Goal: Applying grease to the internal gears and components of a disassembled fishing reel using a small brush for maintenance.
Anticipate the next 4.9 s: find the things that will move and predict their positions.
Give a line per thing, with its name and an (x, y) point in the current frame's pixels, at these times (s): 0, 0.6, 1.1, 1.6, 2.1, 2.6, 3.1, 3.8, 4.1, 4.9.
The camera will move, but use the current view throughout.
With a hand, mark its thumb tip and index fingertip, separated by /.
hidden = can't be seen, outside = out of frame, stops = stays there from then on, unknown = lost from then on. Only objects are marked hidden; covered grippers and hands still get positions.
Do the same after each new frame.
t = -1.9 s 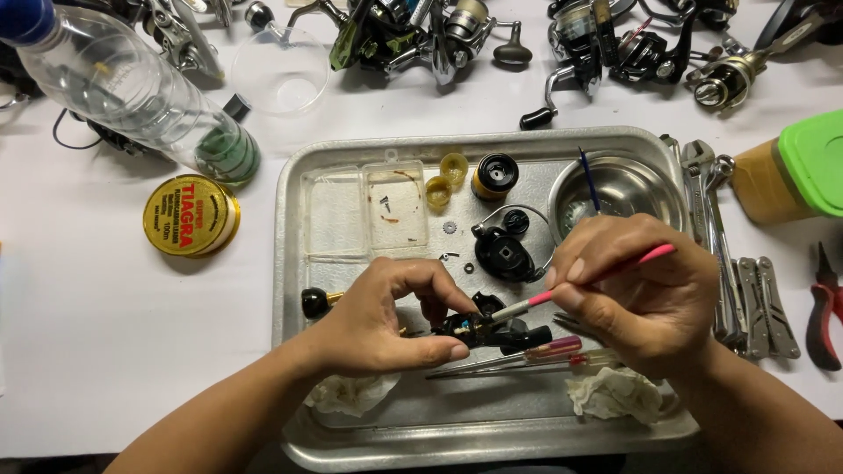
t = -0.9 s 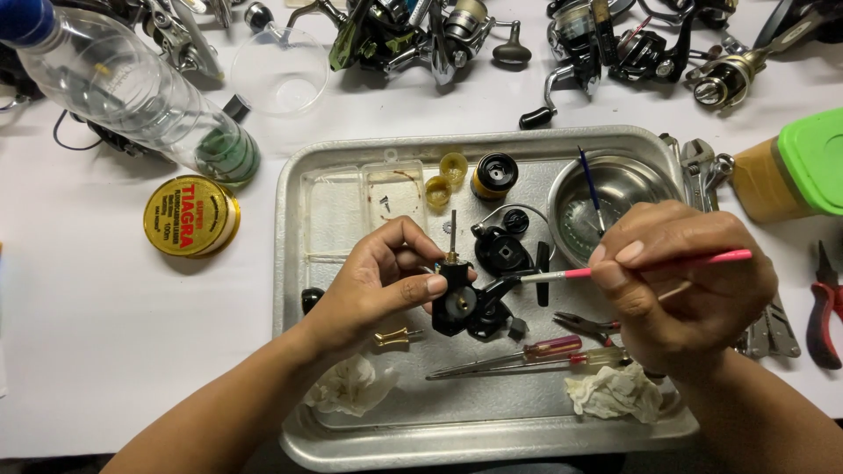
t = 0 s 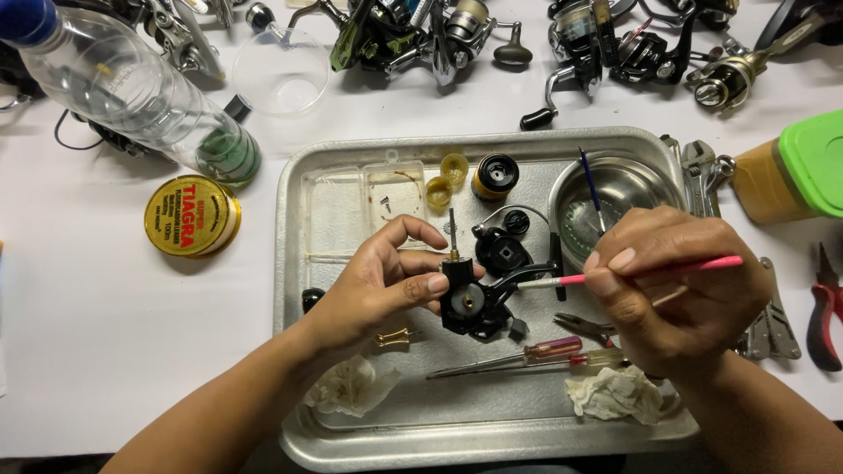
small pink-handled brush: (623, 274) (580, 299) (580, 301) (574, 291) (569, 308) (571, 318) (565, 330) (561, 338) (557, 334) (584, 313)
right hand: (598, 262)/(626, 265) (546, 300)/(575, 293) (546, 305)/(574, 298) (545, 297)/(569, 289) (540, 318)/(563, 308) (539, 334)/(561, 317) (532, 331)/(556, 328) (527, 347)/(549, 336) (522, 346)/(548, 333) (549, 315)/(573, 308)

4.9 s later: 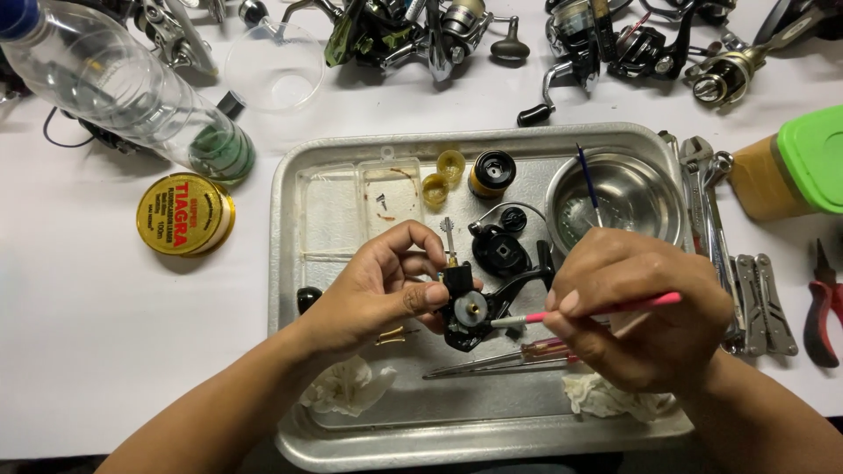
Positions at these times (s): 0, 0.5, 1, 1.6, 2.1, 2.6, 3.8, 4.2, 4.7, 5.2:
small pink-handled brush: (581, 312) (586, 289) (580, 294) (581, 309) (587, 315) (598, 298) (591, 294) stops
left hand: (446, 292)/(441, 265) (445, 294)/(441, 269) (448, 297)/(432, 277) (445, 297)/(430, 277) stops
right hand: (545, 314)/(570, 307) (556, 297)/(586, 283) (549, 301)/(575, 290) (547, 312)/(571, 305) (552, 322)/(581, 312) (567, 297)/(593, 290) (562, 296)/(584, 285) stops

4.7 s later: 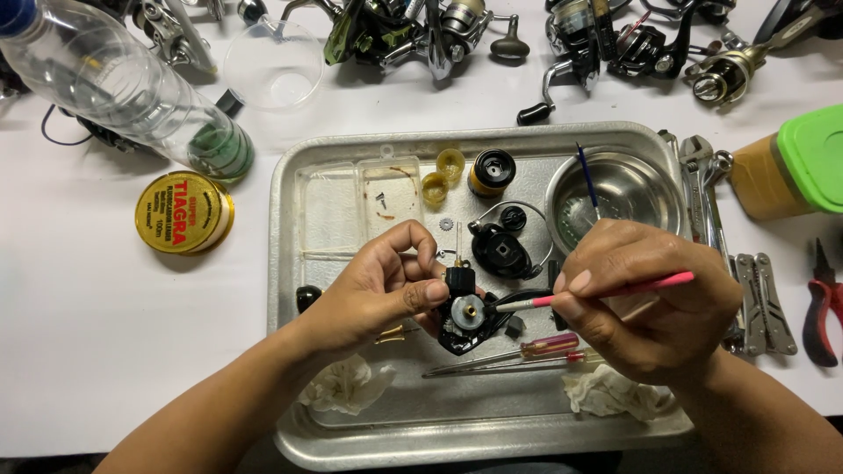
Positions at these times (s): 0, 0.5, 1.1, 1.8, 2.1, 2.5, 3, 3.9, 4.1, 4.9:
small pink-handled brush: (590, 294) (589, 292) (554, 322) (550, 343) (549, 345) (569, 326) (548, 338) (559, 333) (546, 333) (568, 320)
right hand: (559, 296)/(582, 285) (557, 294)/(582, 284) (523, 338)/(546, 324) (515, 348)/(529, 343) (514, 349)/(529, 345) (536, 337)/(553, 325) (520, 349)/(532, 341) (529, 338)/(547, 334) (519, 345)/(527, 336) (535, 335)/(555, 320)

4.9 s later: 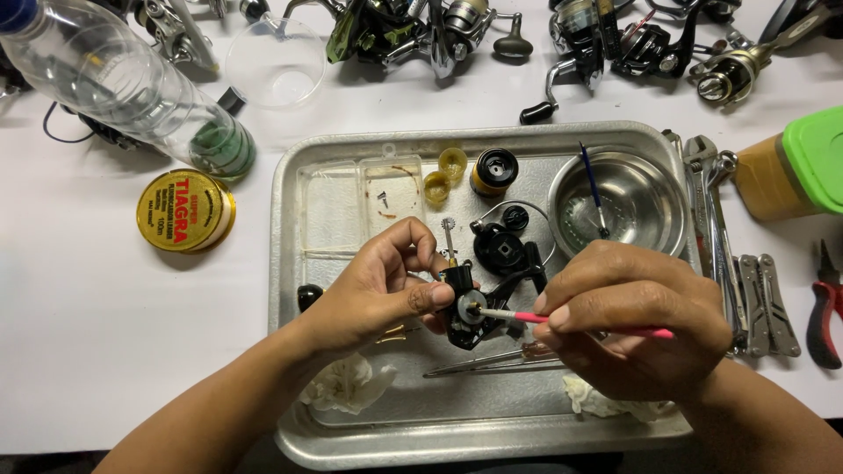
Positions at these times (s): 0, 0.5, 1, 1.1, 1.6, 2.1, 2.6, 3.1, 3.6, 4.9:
black fishing reel body: (472, 305) (471, 307) (471, 308) (472, 308) (471, 309) (471, 310) (470, 304) (473, 304) (454, 284) (468, 291)
small pink-handled brush: (572, 321) (570, 317) (570, 317) (569, 317) (570, 317) (593, 313) (591, 331) (586, 338) (634, 298) (580, 314)
left hand: (448, 294)/(425, 265) (448, 295)/(424, 266) (449, 296)/(426, 266) (449, 298)/(426, 267) (449, 298)/(426, 267) (448, 298)/(426, 267) (447, 290)/(426, 262) (446, 292)/(429, 262) (433, 262)/(424, 244) (447, 321)/(429, 267)
right hand: (538, 336)/(559, 321) (542, 329)/(558, 314) (542, 329)/(558, 314) (542, 329)/(558, 314) (541, 327)/(559, 316) (569, 317)/(578, 319) (573, 335)/(571, 339) (570, 347)/(558, 348) (620, 324)/(645, 311) (555, 332)/(584, 314)

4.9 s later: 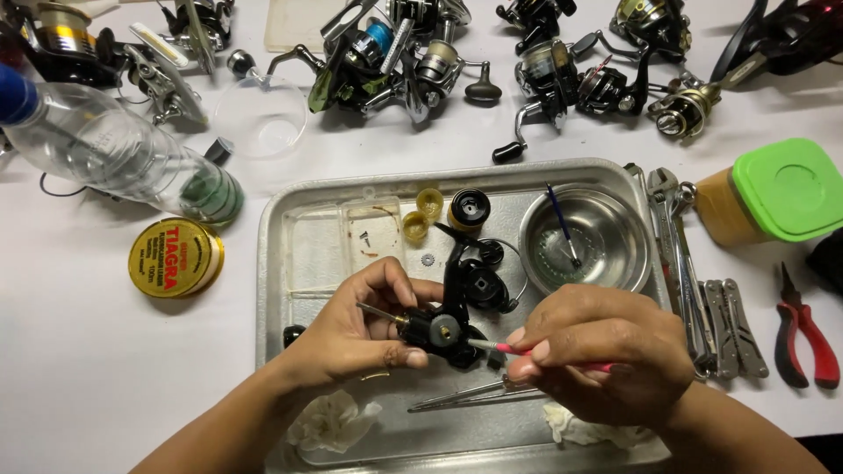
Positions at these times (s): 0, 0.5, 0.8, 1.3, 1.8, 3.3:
black fishing reel body: (444, 328) (444, 324) (427, 301) (391, 273) (389, 259) (369, 286)
small pink-handled brush: (537, 354) (549, 336) (600, 303) (601, 291) (592, 279) (630, 279)
left hand: (424, 359)/(407, 306) (421, 342)/(403, 304) (402, 318)/(399, 280) (358, 293)/(369, 263) (352, 273)/(370, 242) (335, 282)/(364, 248)
right hand: (517, 371)/(541, 354) (523, 350)/(546, 334) (572, 310)/(598, 296) (583, 300)/(600, 281) (573, 284)/(597, 268) (652, 281)/(612, 273)

